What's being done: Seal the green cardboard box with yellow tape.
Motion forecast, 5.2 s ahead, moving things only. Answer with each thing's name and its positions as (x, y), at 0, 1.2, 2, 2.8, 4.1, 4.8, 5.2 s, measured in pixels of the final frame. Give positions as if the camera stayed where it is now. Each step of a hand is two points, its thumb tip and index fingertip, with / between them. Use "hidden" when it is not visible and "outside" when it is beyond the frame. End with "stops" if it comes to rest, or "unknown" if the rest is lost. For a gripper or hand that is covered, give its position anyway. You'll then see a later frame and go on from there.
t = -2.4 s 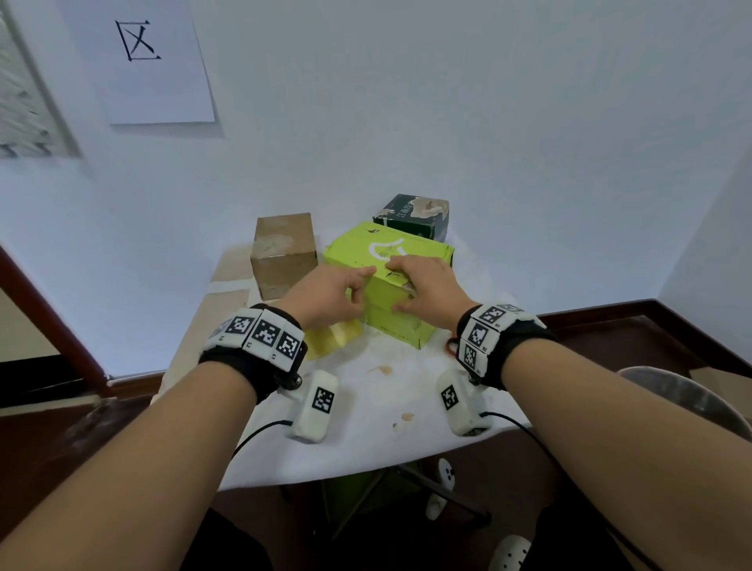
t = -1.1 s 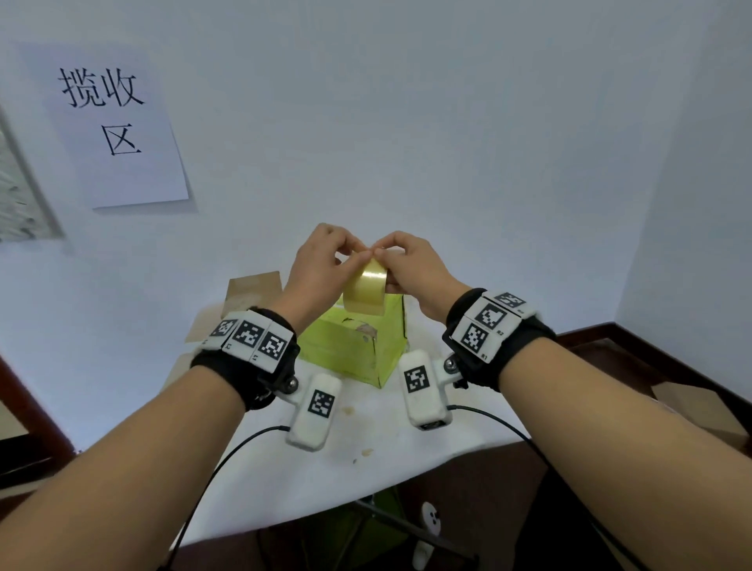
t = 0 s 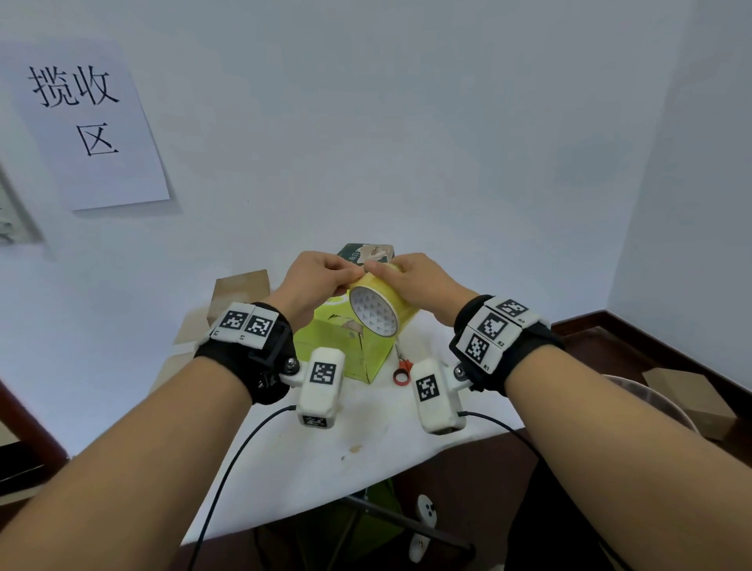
lime green cardboard box: (350, 341) (350, 341) (350, 341) (350, 341) (316, 311) (315, 313) (348, 308)
yellow tape roll: (381, 305) (390, 343) (388, 346) (391, 365) (358, 371) stops
red-handled scissors: (402, 369) (402, 369) (402, 369) hidden (410, 377) (421, 361) (415, 280)
left hand: (361, 271)/(361, 276) (319, 300)/(320, 305) (290, 305)/(315, 297) (303, 326)/(329, 307) (337, 327)/(341, 315) (335, 328)/(342, 316) (342, 333)/(355, 320)
right hand: (364, 260)/(387, 286) (364, 311)/(375, 314) (363, 312)/(376, 319) (379, 323)/(390, 342) (401, 368)/(398, 367) (424, 369)/(432, 356) (418, 295)/(415, 287)

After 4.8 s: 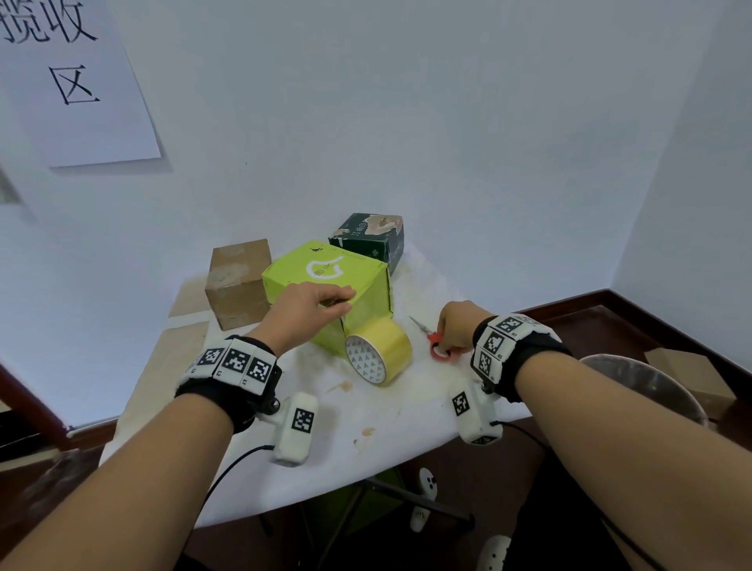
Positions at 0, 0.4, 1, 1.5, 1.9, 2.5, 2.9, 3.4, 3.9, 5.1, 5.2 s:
lime green cardboard box: (330, 290) (367, 285) (379, 302) stops
yellow tape roll: (378, 351) (378, 351) (378, 351) (378, 351) (337, 374) (340, 391) (346, 386) (346, 392) (342, 392) (306, 396) (282, 384)
red-handled scissors: (435, 340) (434, 254) (434, 255) (363, 278) (364, 283) (365, 283) (375, 256) (401, 318) (384, 328) (385, 341) (398, 356)
left hand: (346, 305)/(353, 292) (354, 310)/(368, 297) (340, 315)/(358, 303) (307, 302)/(308, 306) (347, 339)/(335, 331) (349, 347)/(351, 349) (354, 346)/(354, 348) (359, 351)/(363, 354) (354, 351)/(356, 353) (327, 349)/(331, 353) (304, 337)/(305, 341)
right hand: (438, 348)/(445, 335) (436, 270)/(432, 262) (425, 263)/(434, 266) (366, 289)/(365, 281) (367, 296)/(368, 288) (368, 294)/(369, 284) (378, 274)/(369, 257) (380, 334)/(411, 333) (372, 352)/(391, 342) (380, 359)/(396, 347) (395, 372)/(416, 358)

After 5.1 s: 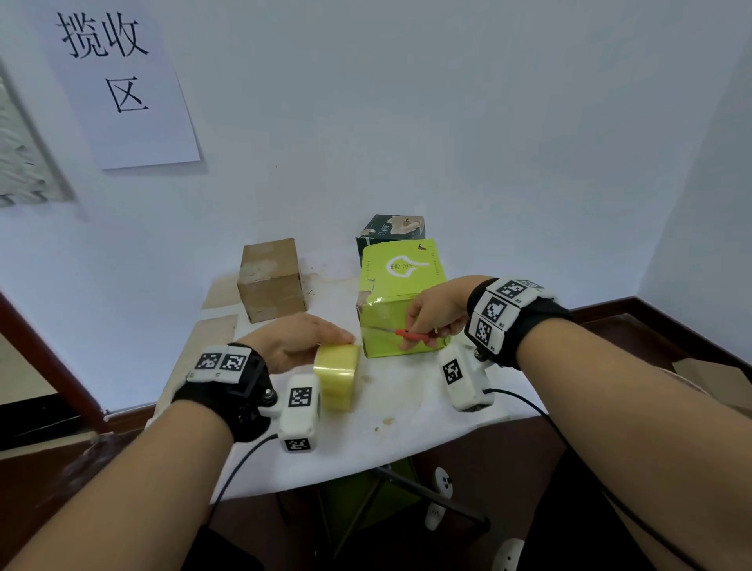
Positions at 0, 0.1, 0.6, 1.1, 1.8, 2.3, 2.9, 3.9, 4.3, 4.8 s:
lime green cardboard box: (402, 295) (402, 295) (402, 295) (402, 295) (404, 296) (399, 299) (399, 292) (382, 299) stops
yellow tape roll: (336, 376) (314, 365) (299, 369) (305, 335) stops
red-handled scissors: (407, 334) (419, 349) (490, 353) (463, 341) (463, 332) (463, 332) (483, 308) (453, 272) (442, 272) (427, 284)
left hand: (351, 340)/(355, 344) (331, 329)/(331, 332) (307, 336)/(314, 332) (368, 289)/(371, 288) (377, 304)/(363, 302) (351, 311)/(352, 296) (399, 313)/(409, 274) (409, 303)/(403, 287) (406, 315)/(398, 291) (406, 318)/(396, 291)
right hand: (402, 351)/(417, 340) (416, 364)/(436, 352) (488, 366)/(508, 375) (460, 347)/(480, 349) (432, 268)/(438, 266) (471, 296)/(460, 294) (483, 315)/(491, 316) (465, 257)/(463, 250) (448, 252)/(433, 242) (423, 267)/(412, 252)

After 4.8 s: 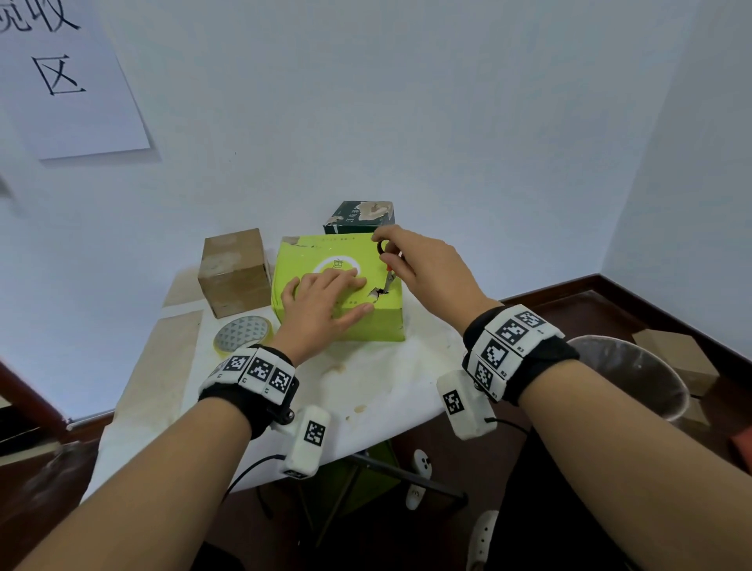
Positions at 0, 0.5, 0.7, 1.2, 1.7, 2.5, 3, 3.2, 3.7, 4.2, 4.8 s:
yellow tape roll: (243, 336) (243, 336) (243, 336) (243, 336) (243, 336) (243, 336) (243, 336) (243, 336) (243, 336) (237, 343) (193, 232)
red-handled scissors: (389, 268) (405, 273) (407, 277) (401, 273) (407, 285) (450, 302) (434, 323) stops
left hand: (372, 305)/(363, 278) (371, 305)/(363, 278) (370, 305)/(363, 278) (371, 303)/(364, 278) (372, 301)/(363, 279) (365, 285)/(374, 262) (358, 290)/(366, 268) (357, 294)/(366, 269) (354, 295)/(366, 268) (260, 302)/(242, 324) (255, 273)/(252, 273)
right hand: (386, 252)/(375, 237) (416, 254)/(407, 246) (420, 258)/(413, 251) (410, 254)/(401, 247) (420, 272)/(417, 267) (456, 300)/(454, 294) (372, 262)/(398, 252) (372, 269)/(397, 259) (368, 266)/(393, 256) (409, 238)/(408, 243) (314, 204)/(301, 201)

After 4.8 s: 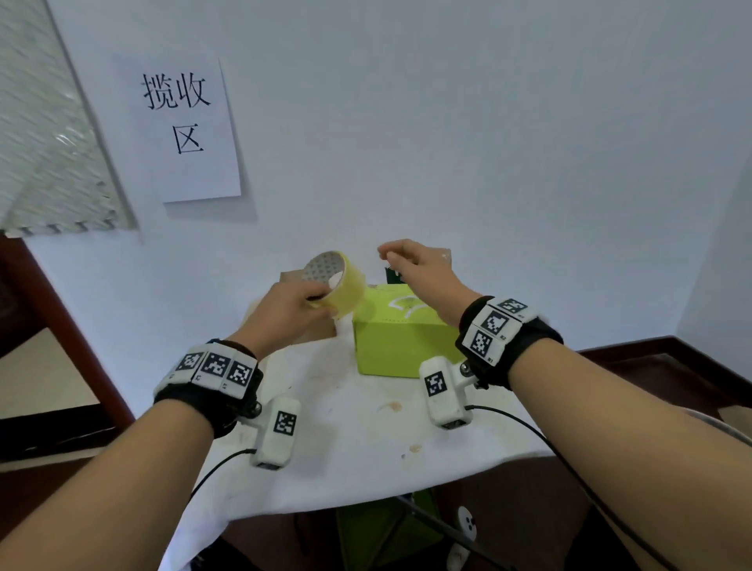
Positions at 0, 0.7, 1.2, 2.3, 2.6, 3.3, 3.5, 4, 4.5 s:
yellow tape roll: (334, 284) (404, 254) (444, 270) (459, 266) (467, 293) (466, 354) (464, 365) (449, 369) (451, 364)
left hand: (334, 310)/(331, 310) (403, 277)/(400, 281) (441, 285)/(441, 280) (438, 239)/(440, 245) (448, 254)/(447, 255) (446, 289)/(444, 291) (444, 285)/(442, 286) (441, 291)/(438, 291) (444, 294)/(442, 296)
right hand: (390, 253)/(378, 250) (420, 235)/(417, 232) (458, 242)/(451, 243) (440, 253)/(458, 271) (439, 270)/(443, 275) (451, 326)/(441, 339) (448, 335)/(443, 351) (445, 336)/(430, 354) (449, 332)/(434, 350)

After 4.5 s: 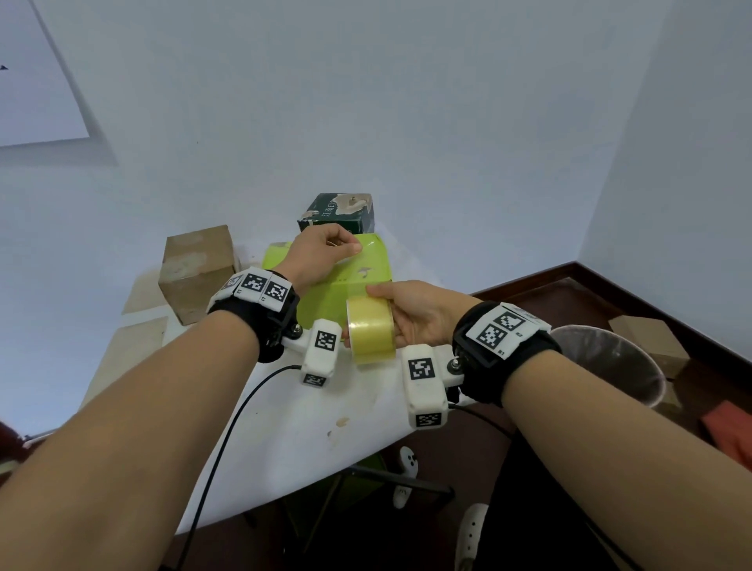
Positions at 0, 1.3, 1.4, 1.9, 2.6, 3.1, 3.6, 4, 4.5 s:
yellow tape roll: (370, 327) (373, 334) (373, 335) (373, 335) (374, 338) (373, 338) (373, 347) (376, 359) (375, 360)
left hand: (361, 245)/(358, 247) (342, 249)/(351, 246) (347, 250)/(357, 249) (355, 277)/(373, 266) (354, 263)/(372, 254) (354, 278)/(370, 271) (351, 291)/(372, 278) stops
right hand: (367, 289)/(353, 311) (370, 297)/(359, 316) (371, 295)/(358, 318) (373, 293)/(357, 319) (369, 293)/(356, 320) (365, 304)/(356, 316) (364, 314)/(358, 329) (364, 322)/(360, 342) (366, 321)/(362, 343)

